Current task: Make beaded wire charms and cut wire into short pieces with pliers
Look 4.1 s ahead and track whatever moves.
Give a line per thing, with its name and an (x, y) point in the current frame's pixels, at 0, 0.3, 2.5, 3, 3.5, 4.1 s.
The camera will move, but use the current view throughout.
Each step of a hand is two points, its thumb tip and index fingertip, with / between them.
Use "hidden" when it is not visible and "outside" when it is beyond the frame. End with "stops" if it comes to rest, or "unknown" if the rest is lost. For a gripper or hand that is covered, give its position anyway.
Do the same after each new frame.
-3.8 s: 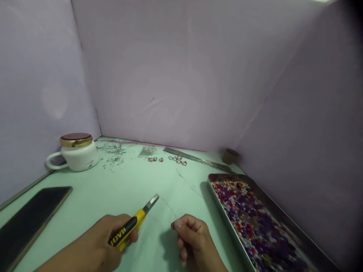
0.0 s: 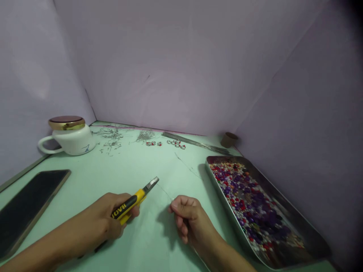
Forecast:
yellow and black pliers: (128, 206) (130, 211) hidden hidden (118, 214) (97, 179)
right hand: (170, 203)/(170, 211) (171, 201)/(171, 209) (173, 206)/(175, 220) (171, 208)/(172, 222) (171, 212)/(169, 223) (169, 200)/(172, 211)

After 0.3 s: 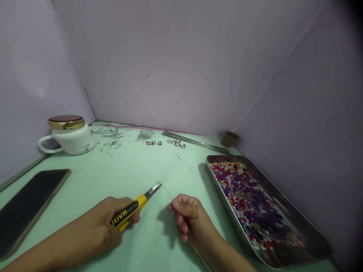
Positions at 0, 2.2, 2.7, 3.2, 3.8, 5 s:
yellow and black pliers: (130, 211) hidden hidden (118, 214) (97, 179) (111, 194)
long thin wire: (176, 205) (175, 207) (172, 208) (170, 209) (172, 200) (162, 223)
right hand: (171, 201)/(171, 209) (173, 206)/(175, 220) (171, 208)/(172, 221) (171, 211)/(169, 222) (169, 200)/(173, 210) (172, 192)/(173, 190)

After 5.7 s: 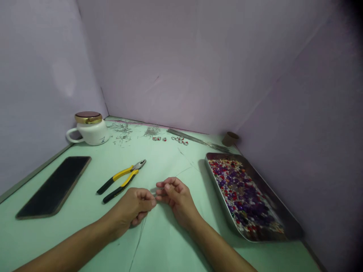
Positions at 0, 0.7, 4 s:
yellow and black pliers: (124, 178) (124, 178) (143, 189)
long thin wire: (155, 199) (157, 199) (172, 178)
left hand: (158, 201)/(151, 205) (159, 205)/(150, 208) (136, 201)/(142, 197)
right hand: (164, 185)/(166, 184) (162, 184)/(163, 190) (173, 175)/(171, 178)

